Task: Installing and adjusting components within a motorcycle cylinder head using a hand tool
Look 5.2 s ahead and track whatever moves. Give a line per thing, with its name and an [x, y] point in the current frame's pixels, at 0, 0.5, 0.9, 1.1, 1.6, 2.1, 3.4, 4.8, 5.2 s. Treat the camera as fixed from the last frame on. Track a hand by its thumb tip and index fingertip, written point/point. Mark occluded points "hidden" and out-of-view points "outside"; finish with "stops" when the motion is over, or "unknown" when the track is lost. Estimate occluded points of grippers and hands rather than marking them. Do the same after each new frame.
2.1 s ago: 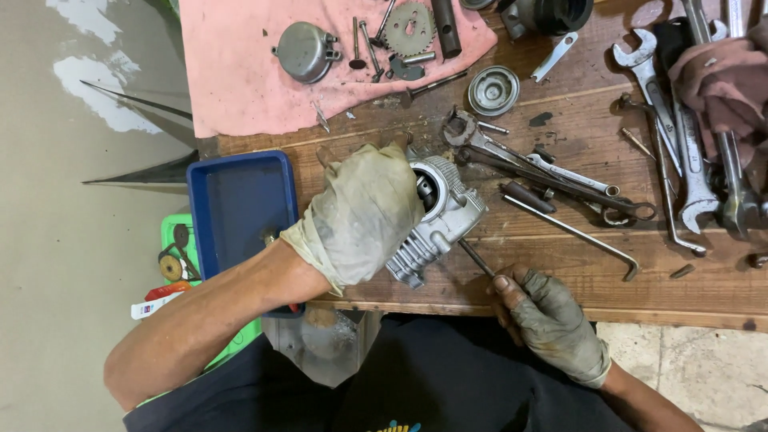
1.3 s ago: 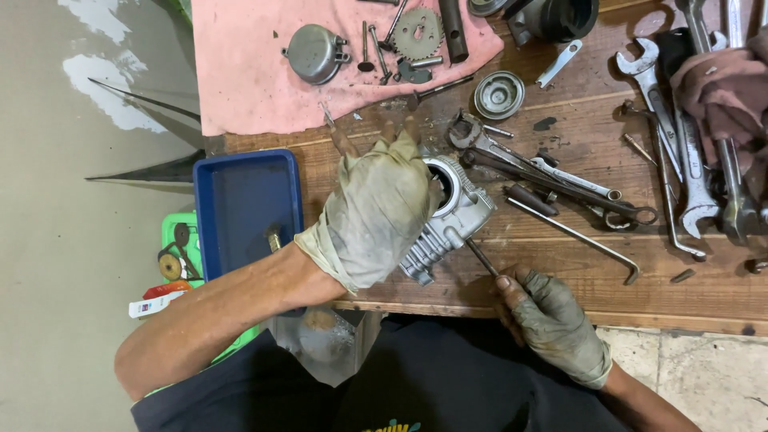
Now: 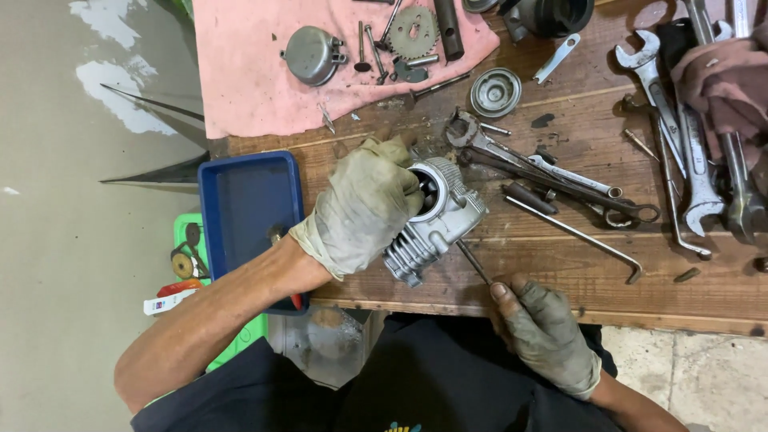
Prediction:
silver finned cylinder head: [434, 220] [433, 217] [436, 217] [438, 218] [435, 218] [436, 220] [408, 191] [388, 169] [409, 205]
long thin steel rod: [475, 264] [473, 260] [475, 259] [476, 259] [472, 263] [473, 263] [483, 274] [501, 286] [498, 284]
left hand: [419, 193]/[399, 205] [421, 172]/[414, 169] [392, 147]/[404, 153] [398, 147]/[428, 141] [421, 194]/[424, 176] [431, 192]/[428, 134] [395, 171]/[386, 168] [358, 160]/[386, 114] [385, 142]/[406, 136]
right hand: [500, 294]/[495, 291] [494, 280]/[480, 299] [494, 283]/[484, 298] [494, 282]/[484, 299] [488, 286]/[488, 307] [490, 290]/[489, 308] [493, 300]/[500, 284] [516, 311]/[508, 301] [516, 304]/[500, 303]

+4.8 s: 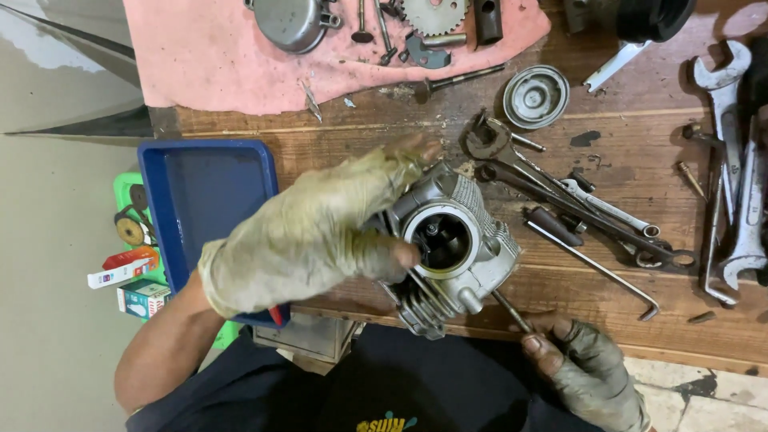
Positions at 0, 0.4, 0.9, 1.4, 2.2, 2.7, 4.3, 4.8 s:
silver finned cylinder head: [442, 252] [438, 254] [445, 259] [442, 253] [455, 244] [442, 238] [494, 243] [498, 246]
long thin steel rod: [512, 313] [511, 312] [512, 310] [513, 313] [525, 312] [530, 314] [513, 302] [512, 298]
left hand: [408, 252]/[432, 155] [415, 175]/[435, 156] [460, 224]/[475, 202] [451, 219]/[479, 187] [454, 212]/[468, 192] [442, 207]/[475, 162] [442, 210]/[434, 170] [359, 218]/[445, 148]
right hand: [528, 344]/[519, 329] [531, 338]/[512, 332] [536, 336]/[512, 339] [536, 337]/[518, 347] [544, 325]/[532, 347] [545, 328]/[535, 347] [535, 328]/[517, 337] [534, 327]/[519, 332]

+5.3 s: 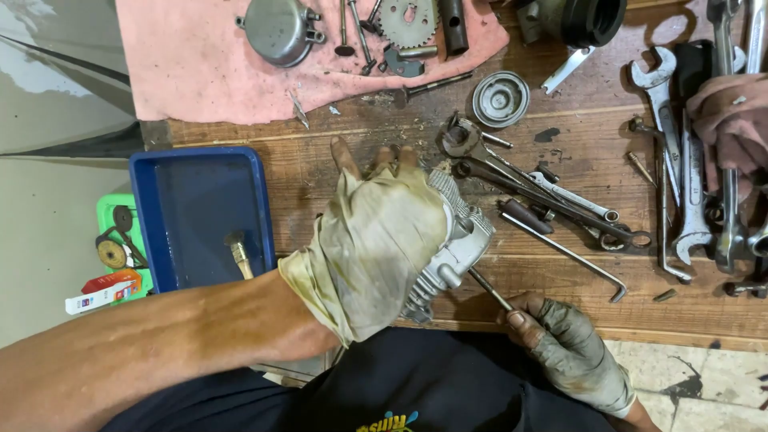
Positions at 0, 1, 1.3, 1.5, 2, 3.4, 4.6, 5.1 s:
silver finned cylinder head: [451, 247] [439, 243] [436, 244] [436, 248] [437, 250] [453, 258] [430, 230] [427, 220]
long thin steel rod: [491, 290] [488, 286] [484, 285] [486, 285] [489, 285] [488, 282] [484, 271] [482, 266]
left hand: [391, 154]/[396, 187] [411, 220]/[407, 194] [365, 178]/[377, 185] [381, 173]/[364, 201] [390, 228]/[361, 198] [411, 184]/[376, 175] [413, 178]/[380, 164] [399, 179]/[402, 182]
right hand: [516, 322]/[504, 320] [510, 316]/[499, 321] [508, 317]/[500, 324] [509, 317]/[505, 325] [510, 318]/[511, 329] [513, 319]/[502, 323] [510, 313]/[499, 298] [508, 305]/[499, 297]

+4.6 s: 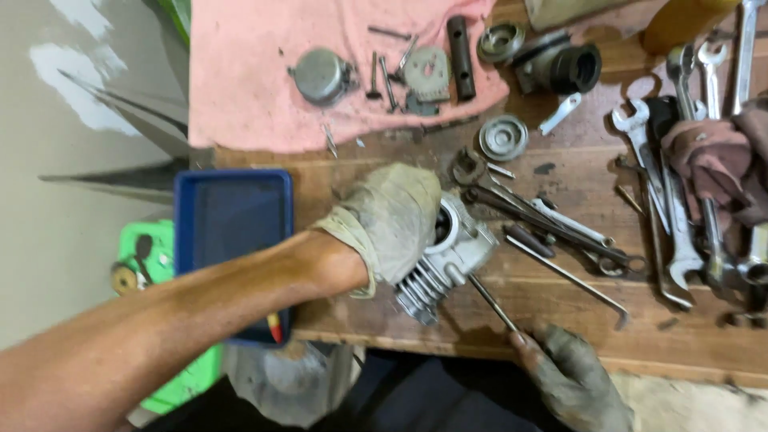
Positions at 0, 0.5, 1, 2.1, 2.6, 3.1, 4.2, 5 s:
silver finned cylinder head: [444, 256] [441, 252] [440, 259] [442, 256] [445, 263] [464, 269] [460, 259] [459, 252]
long thin steel rod: [493, 305] [491, 301] [489, 307] [492, 305] [496, 309] [493, 317] [504, 320] [502, 325]
left hand: [431, 209]/[403, 197] [417, 213]/[420, 217] [412, 216]/[408, 221] [409, 217]/[396, 225] [414, 211]/[423, 232] [457, 253]/[441, 239] [419, 211]/[412, 198] [413, 184]/[411, 162]
right hand: [519, 346]/[508, 333] [517, 340]/[508, 333] [514, 346]/[504, 344] [513, 344]/[501, 343] [520, 350]/[509, 338] [515, 356]/[508, 349] [524, 345]/[513, 353] [521, 351]/[512, 358]

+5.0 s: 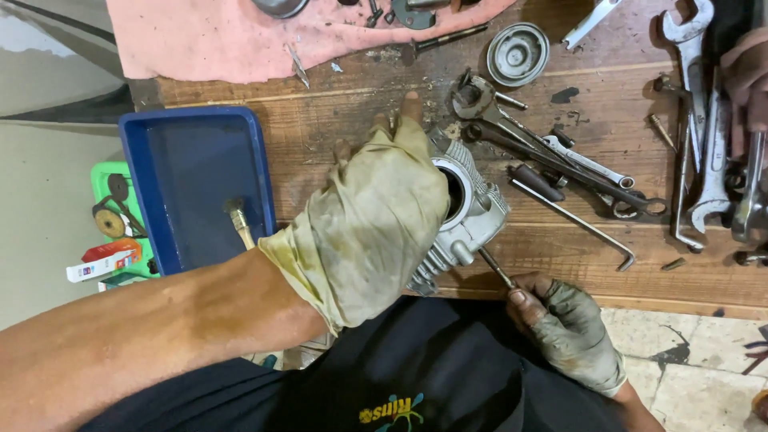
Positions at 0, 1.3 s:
left hand: [398, 136]/[394, 103] [443, 168]/[429, 149]

